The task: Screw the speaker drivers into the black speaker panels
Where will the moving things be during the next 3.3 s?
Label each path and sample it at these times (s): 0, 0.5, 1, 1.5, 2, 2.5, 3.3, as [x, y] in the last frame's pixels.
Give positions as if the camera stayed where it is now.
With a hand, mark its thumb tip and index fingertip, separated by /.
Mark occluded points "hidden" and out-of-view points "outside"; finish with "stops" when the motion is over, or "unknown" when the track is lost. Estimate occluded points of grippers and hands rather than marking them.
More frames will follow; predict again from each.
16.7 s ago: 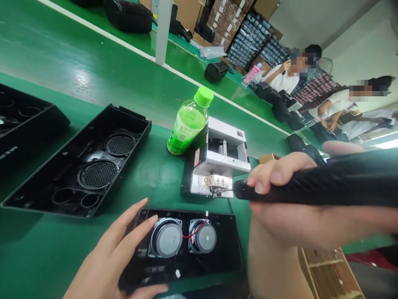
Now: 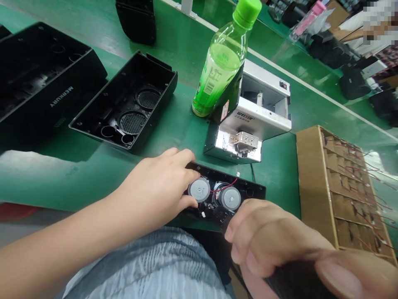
black electric screwdriver: hidden hidden hidden outside hidden [274, 151] [254, 146]
left hand: [190, 198]/[193, 182] [190, 196]/[196, 180] [196, 213]/[191, 155] [197, 215]/[190, 156] [203, 223]/[192, 155] [206, 226]/[194, 154] [205, 229]/[194, 153]

